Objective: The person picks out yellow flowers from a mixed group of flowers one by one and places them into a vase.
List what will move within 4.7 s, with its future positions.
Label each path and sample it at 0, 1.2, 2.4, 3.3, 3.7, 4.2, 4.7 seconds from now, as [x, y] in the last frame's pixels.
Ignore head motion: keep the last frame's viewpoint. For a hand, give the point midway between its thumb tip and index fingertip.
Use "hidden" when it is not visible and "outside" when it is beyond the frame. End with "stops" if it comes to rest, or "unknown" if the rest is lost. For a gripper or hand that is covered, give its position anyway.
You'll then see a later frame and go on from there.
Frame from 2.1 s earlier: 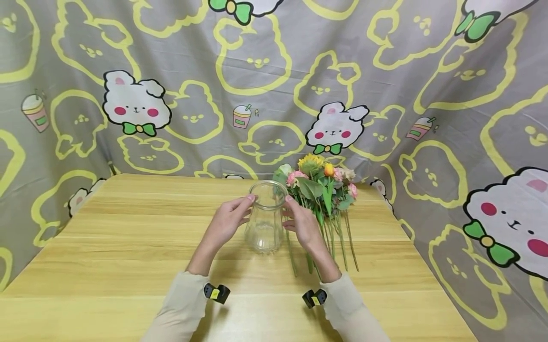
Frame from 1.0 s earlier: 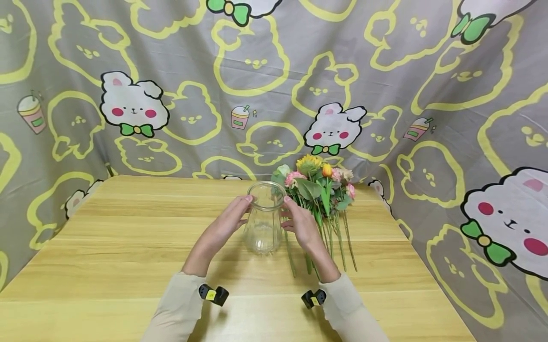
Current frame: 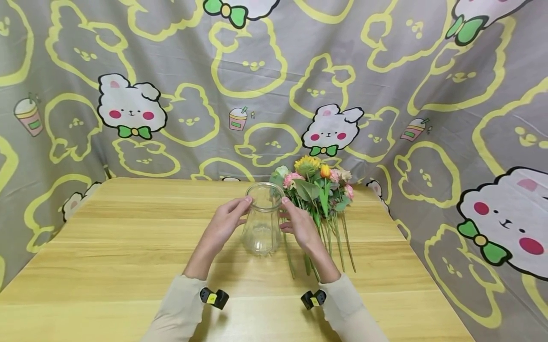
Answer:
right hand: [282, 202] [281, 203] [283, 199] [321, 189] [322, 198] [319, 205] [317, 209]

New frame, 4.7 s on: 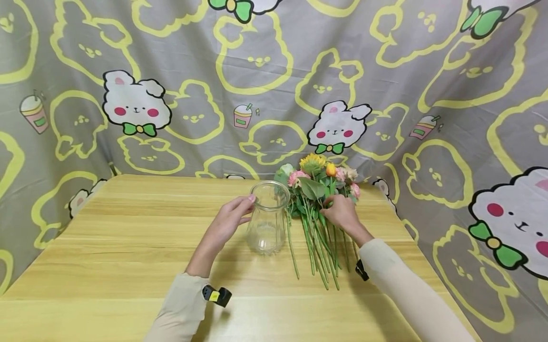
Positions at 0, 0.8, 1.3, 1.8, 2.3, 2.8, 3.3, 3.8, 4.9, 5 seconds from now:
yellow sunflower: [314, 188] [315, 187] [321, 174] [326, 158] [333, 148] [334, 144] [329, 143] [321, 149] [295, 159] [293, 159]
right hand: [323, 208] [325, 205] [325, 190] [325, 172] [329, 157] [329, 149] [321, 151] [312, 161] [287, 174] [284, 175]

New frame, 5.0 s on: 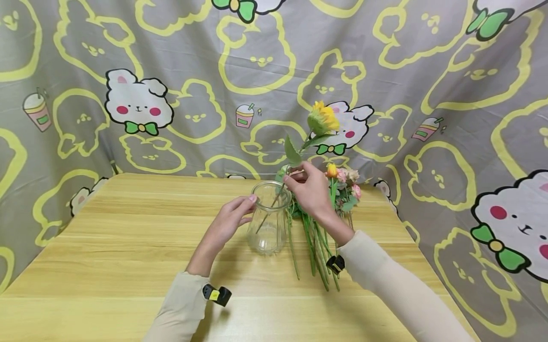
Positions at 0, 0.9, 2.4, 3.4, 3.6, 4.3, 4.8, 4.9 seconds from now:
yellow sunflower: [295, 160] [283, 162] [260, 169] [269, 169] stops
right hand: [286, 175] [277, 176] [266, 189] [268, 189] [267, 189] [271, 185] [305, 165] [311, 166]

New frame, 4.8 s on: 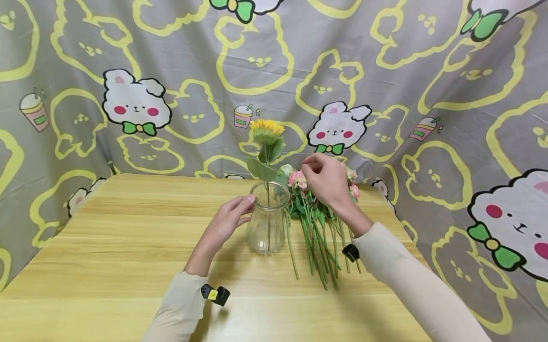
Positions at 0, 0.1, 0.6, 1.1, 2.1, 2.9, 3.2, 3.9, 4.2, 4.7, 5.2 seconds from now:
yellow-orange tulip: [328, 195] [328, 195] [328, 195] [328, 195] [328, 196] [328, 195] [328, 192] [329, 186] [331, 181] [336, 177] [335, 159]
right hand: [303, 164] [309, 166] [332, 188] [335, 210] [333, 224] [334, 219] [335, 216] [333, 202] [332, 196] [333, 183] [331, 163]

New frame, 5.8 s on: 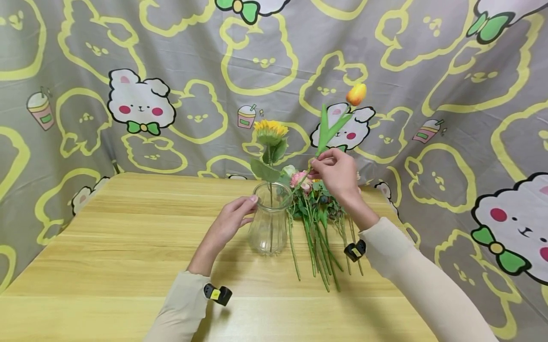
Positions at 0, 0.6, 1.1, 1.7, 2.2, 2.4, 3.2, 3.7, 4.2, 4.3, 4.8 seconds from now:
yellow sunflower: [271, 168] [271, 168] [271, 168] [271, 168] [271, 168] [271, 168] [271, 168] [271, 168] [260, 171] stops
yellow-orange tulip: [320, 152] [298, 162] [291, 168] [281, 175] [276, 178] [275, 180] [271, 186] stops
right hand: [315, 160] [295, 171] [289, 177] [281, 183] [277, 188] [276, 190] [274, 193] stops

